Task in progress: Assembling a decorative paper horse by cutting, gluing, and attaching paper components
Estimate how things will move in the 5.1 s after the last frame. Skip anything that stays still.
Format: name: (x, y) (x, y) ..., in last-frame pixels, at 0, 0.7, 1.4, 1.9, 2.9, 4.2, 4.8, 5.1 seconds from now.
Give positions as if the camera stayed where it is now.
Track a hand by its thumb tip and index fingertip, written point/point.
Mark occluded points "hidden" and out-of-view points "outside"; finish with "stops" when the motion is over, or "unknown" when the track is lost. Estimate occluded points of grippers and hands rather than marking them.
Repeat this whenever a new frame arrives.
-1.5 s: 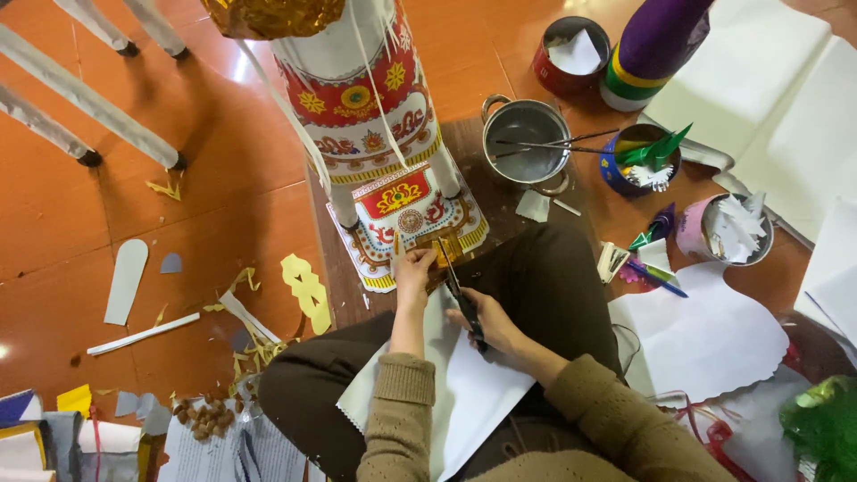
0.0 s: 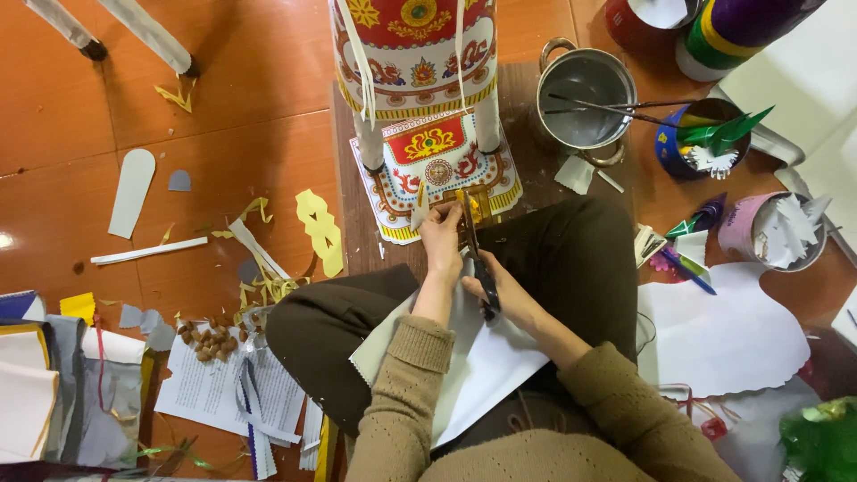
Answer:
black-handled scissors: (478, 265) (480, 267) (484, 265) (484, 267) (521, 258) (695, 232) stops
small foil piece: hidden hidden hidden hidden (435, 216) (554, 298) (563, 321) (559, 334)
left hand: (461, 201)/(457, 203) (457, 197)/(454, 199) (463, 204)/(461, 205) (464, 205)/(463, 210) (433, 201)/(429, 201) (563, 300)/(555, 304) (569, 339)/(566, 309) (580, 351)/(570, 318)
right hand: (461, 281)/(471, 257) (459, 284)/(469, 259) (465, 285)/(470, 256) (460, 287)/(468, 262) (529, 269)/(503, 270) (550, 302)/(538, 302) (569, 324)/(563, 322) (566, 335)/(557, 336)

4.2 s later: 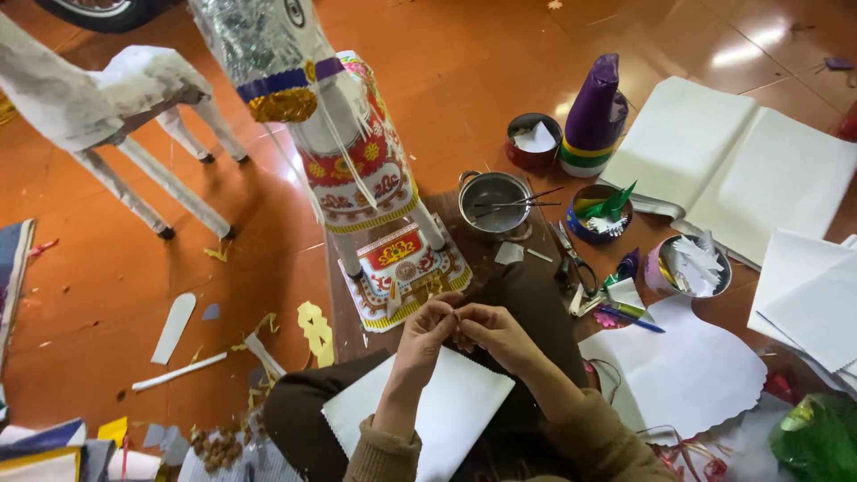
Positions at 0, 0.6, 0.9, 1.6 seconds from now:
small foil piece: (455, 316) (461, 329) (457, 337) (447, 331)
left hand: (456, 312)/(452, 316) (462, 337)/(456, 316) (469, 342)/(461, 323) (441, 320)/(440, 321)
right hand: (459, 324)/(449, 324) (471, 334)/(466, 333) (464, 337)/(459, 341) (451, 341)/(452, 331)

